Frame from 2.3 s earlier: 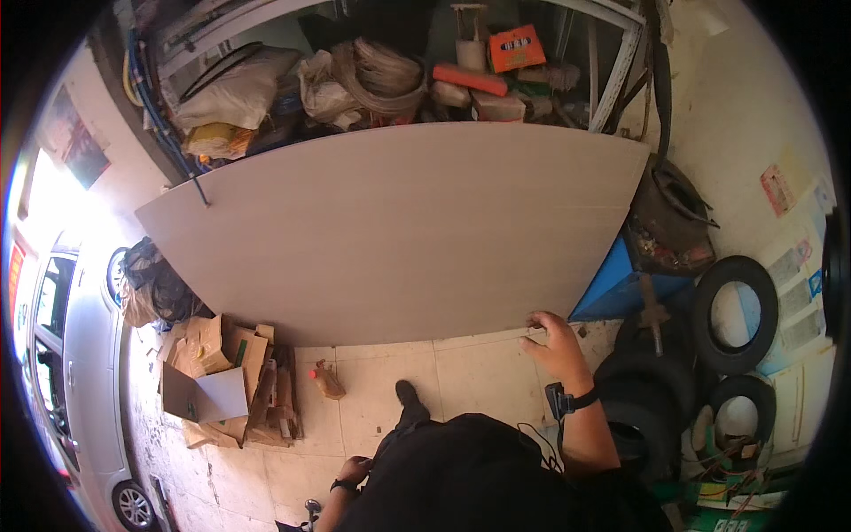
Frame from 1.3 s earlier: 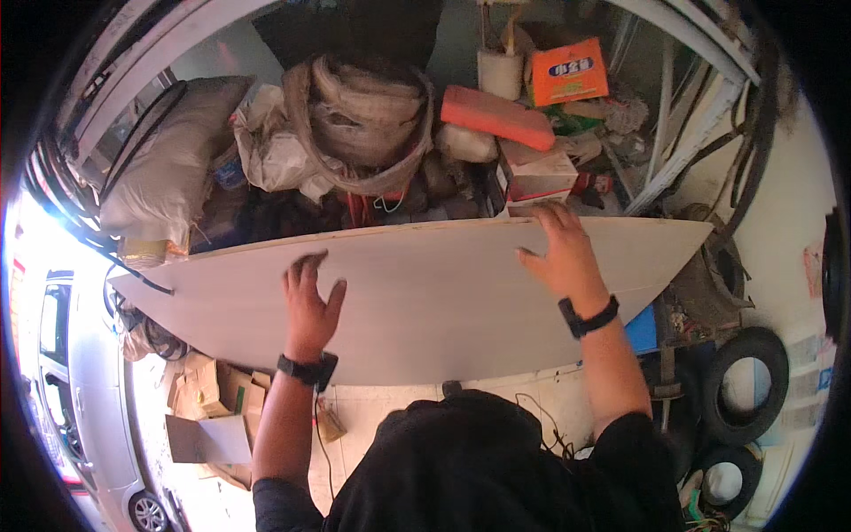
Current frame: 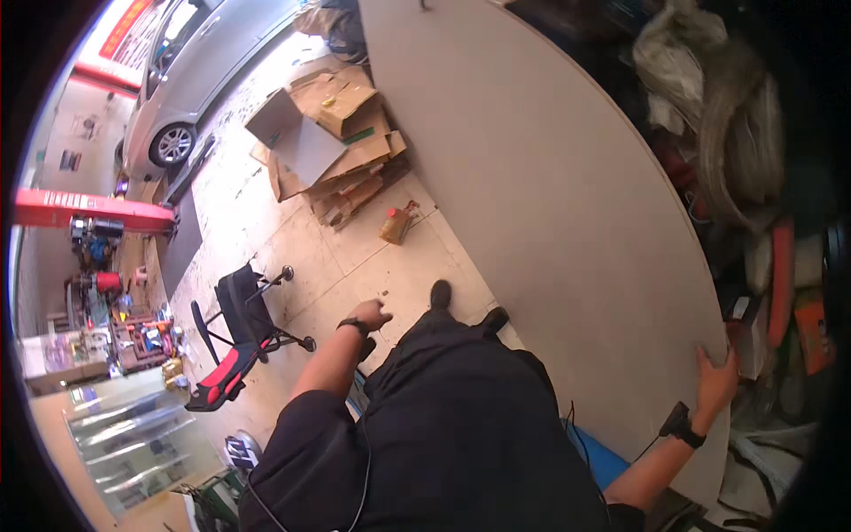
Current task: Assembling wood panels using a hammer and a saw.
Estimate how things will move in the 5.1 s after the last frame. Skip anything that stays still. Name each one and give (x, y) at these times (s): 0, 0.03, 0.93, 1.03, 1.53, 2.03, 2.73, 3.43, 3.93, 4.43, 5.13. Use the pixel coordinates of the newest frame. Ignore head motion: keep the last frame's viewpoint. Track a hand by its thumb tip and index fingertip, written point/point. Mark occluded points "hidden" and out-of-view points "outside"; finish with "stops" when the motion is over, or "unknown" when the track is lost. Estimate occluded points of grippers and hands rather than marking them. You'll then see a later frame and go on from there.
L-shaped gray wood panel assembly: (295, 137) (295, 137) (295, 137) (295, 137) (295, 137) (283, 136) (162, 201) (155, 218) (161, 215) (163, 219) (180, 207)
left hand: (397, 314)/(387, 303) (386, 322)/(374, 313) (277, 374)/(279, 376) (295, 384)/(300, 386) (242, 345)/(249, 349) (230, 317)/(236, 324) (111, 222)/(120, 213) (105, 244)/(115, 236) (116, 235)/(123, 231) (126, 253)/(126, 247) (161, 247)/(144, 243)
right hand: (700, 350)/(727, 343) (701, 349)/(728, 342) (281, 216)/(295, 198) (267, 200)/(282, 188) (265, 114)/(284, 118) (268, 129)/(274, 128) (185, 163)/(187, 170) (164, 180)/(179, 177) (167, 176)/(181, 175) (163, 179)/(178, 168) (179, 174)/(189, 172)

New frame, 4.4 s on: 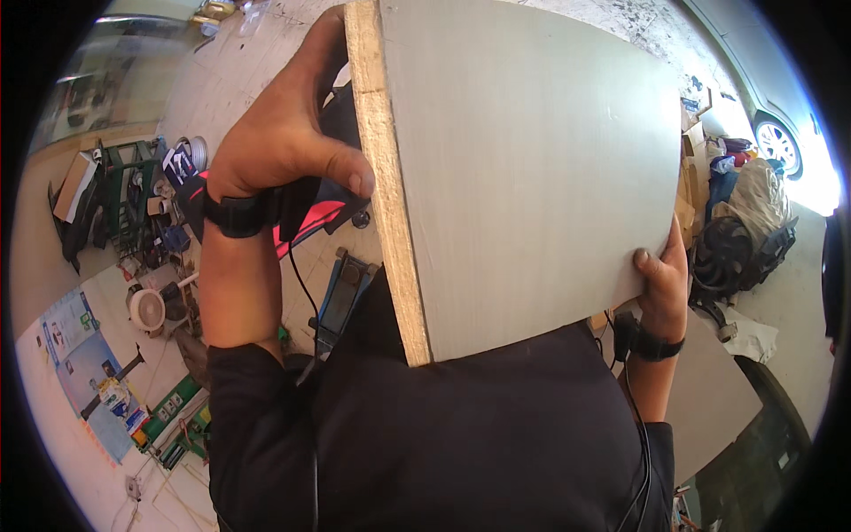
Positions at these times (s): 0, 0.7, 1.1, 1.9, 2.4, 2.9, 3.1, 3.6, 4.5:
L-shaped gray wood panel assembly: (519, 180) (543, 172) (537, 189) (519, 174) (516, 178) (523, 163) (525, 162) (544, 147) (568, 168)
left hand: (365, 202)/(365, 13) (445, 246)/(430, 143) (429, 248)/(423, 158) (416, 222)/(407, 119) (391, 202)/(404, 103) (408, 225)/(422, 97) (409, 237)/(415, 104) (452, 314)/(400, 137) (438, 148)/(382, 14)
right hand: (638, 254)/(644, 194) (630, 255)/(626, 220) (638, 264)/(629, 238) (638, 242)/(620, 221) (680, 277)/(632, 205) (641, 239)/(615, 224) (630, 249)/(613, 225) (639, 258)/(642, 212) (651, 270)/(672, 213)

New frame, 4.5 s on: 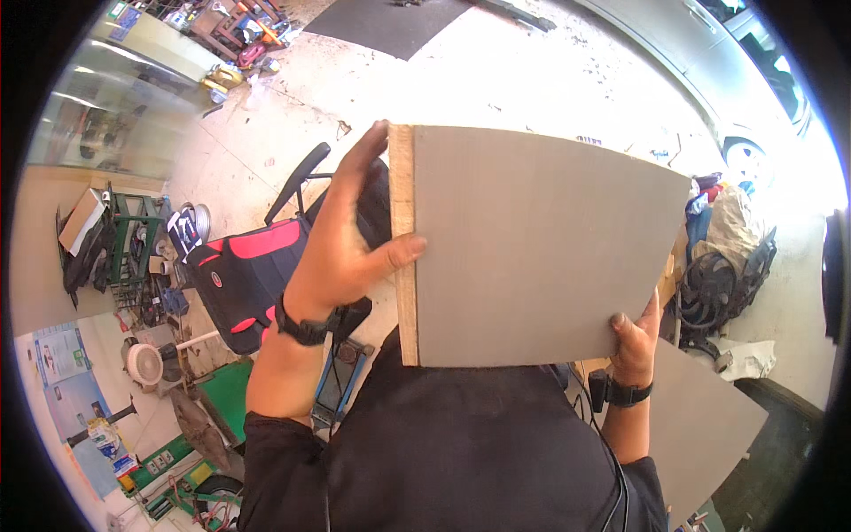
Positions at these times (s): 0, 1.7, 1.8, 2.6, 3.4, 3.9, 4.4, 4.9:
L-shaped gray wood panel assembly: (532, 246) (450, 199) (448, 203) (453, 245) (470, 222) (478, 332) (473, 340) (468, 351)
left hand: (426, 243)/(383, 132) (325, 266)/(323, 221) (326, 273)/(323, 226) (319, 326)/(316, 264) (365, 279)/(370, 242) (412, 469)/(412, 295) (422, 369)/(376, 302) (416, 384)/(389, 288)
right hand: (615, 319)/(632, 266) (560, 294)/(547, 252) (561, 296)/(548, 253) (574, 316)/(562, 268) (536, 288)/(585, 258) (559, 362)/(568, 351) (551, 378)/(564, 357) (550, 377)/(568, 348)

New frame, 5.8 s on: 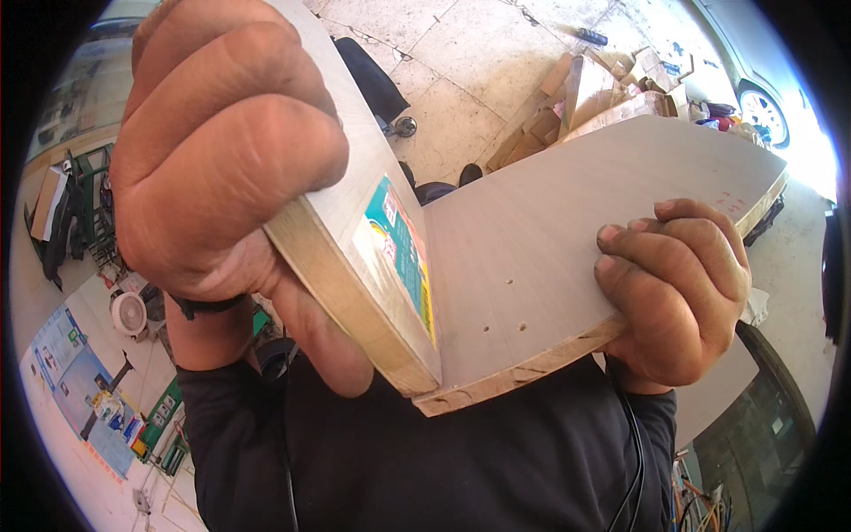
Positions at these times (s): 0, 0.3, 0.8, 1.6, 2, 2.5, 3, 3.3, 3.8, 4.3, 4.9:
L-shaped gray wood panel assembly: (465, 259) (466, 264) (470, 266) (475, 230) (507, 211) (511, 194) (517, 173) (514, 168) (481, 99) (458, 49) (334, 89)
left hand: (400, 319)/(340, 158) (407, 315)/(321, 174) (405, 327)/(333, 173) (367, 316)/(320, 107) (405, 373)/(428, 139) (437, 354)/(423, 174) (486, 322)/(431, 155) (498, 320)/(426, 168) (467, 259)/(462, 14) unknown
right hand: (584, 305)/(620, 266) (583, 309)/(618, 270) (579, 306)/(620, 269) (561, 282)/(624, 234) (555, 266)/(630, 206) (554, 259)/(630, 195) (558, 243)/(629, 179) (557, 239)/(626, 177) (570, 179)/(650, 127) (665, 24)/(623, 3) (509, 173)/(495, 99)

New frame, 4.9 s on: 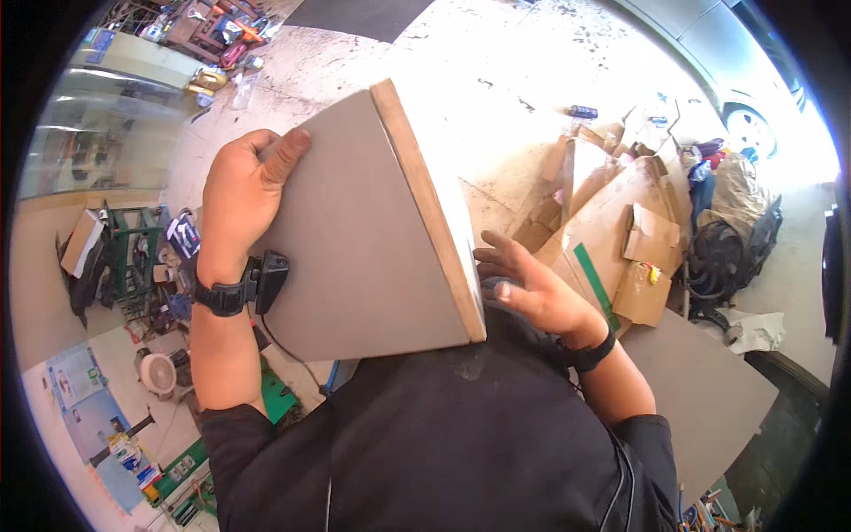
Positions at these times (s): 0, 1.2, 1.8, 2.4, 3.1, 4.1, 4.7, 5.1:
L-shaped gray wood panel assembly: (366, 233) (354, 147) (361, 122) (441, 147) (403, 166) (434, 202) (443, 206) (456, 199)
left hand: (314, 135)/(285, 167) (208, 239)/(252, 205) (255, 274)/(281, 226) (386, 314)/(384, 267) (267, 226)/(244, 198) (257, 238)/(284, 217) (278, 234)/(306, 223) (279, 227)/(311, 222)
right hand: (492, 289)/(485, 224) (400, 283)/(439, 149) (443, 265)/(464, 170) (536, 209)/(524, 196) (535, 231)/(545, 219) (562, 241)/(578, 180) (555, 244)/(574, 188) (585, 230)/(581, 179)

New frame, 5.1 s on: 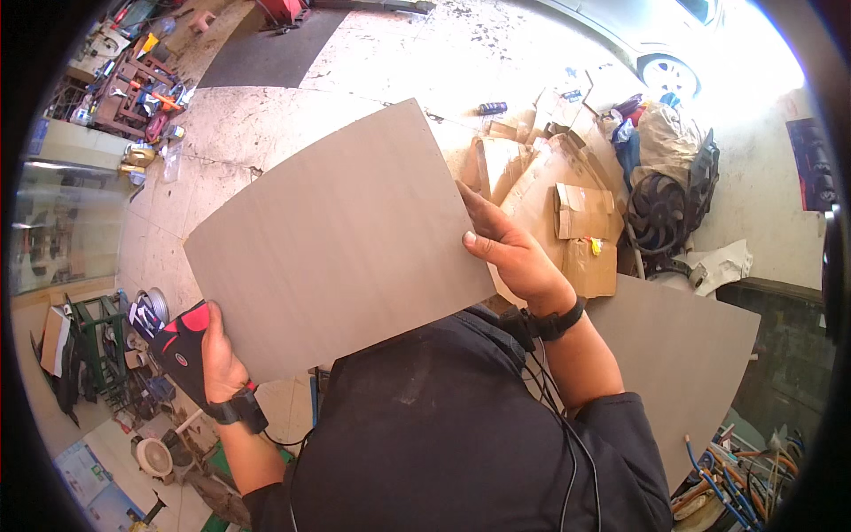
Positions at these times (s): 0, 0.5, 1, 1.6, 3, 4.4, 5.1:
L-shaped gray wood panel assembly: (342, 242) (386, 247) (382, 211) (328, 102) (223, 12) (164, 19) (161, 17)
left hand: (207, 303)/(235, 290) (226, 296)/(255, 287) (236, 262)/(261, 259) (214, 156)/(234, 154) (156, 83)/(167, 77) (135, 55)/(139, 61) (140, 28)/(139, 33)
right hand: (466, 237)/(456, 187) (525, 263)/(496, 201) (516, 226)/(489, 162) (420, 122)/(441, 84) outside outside outside

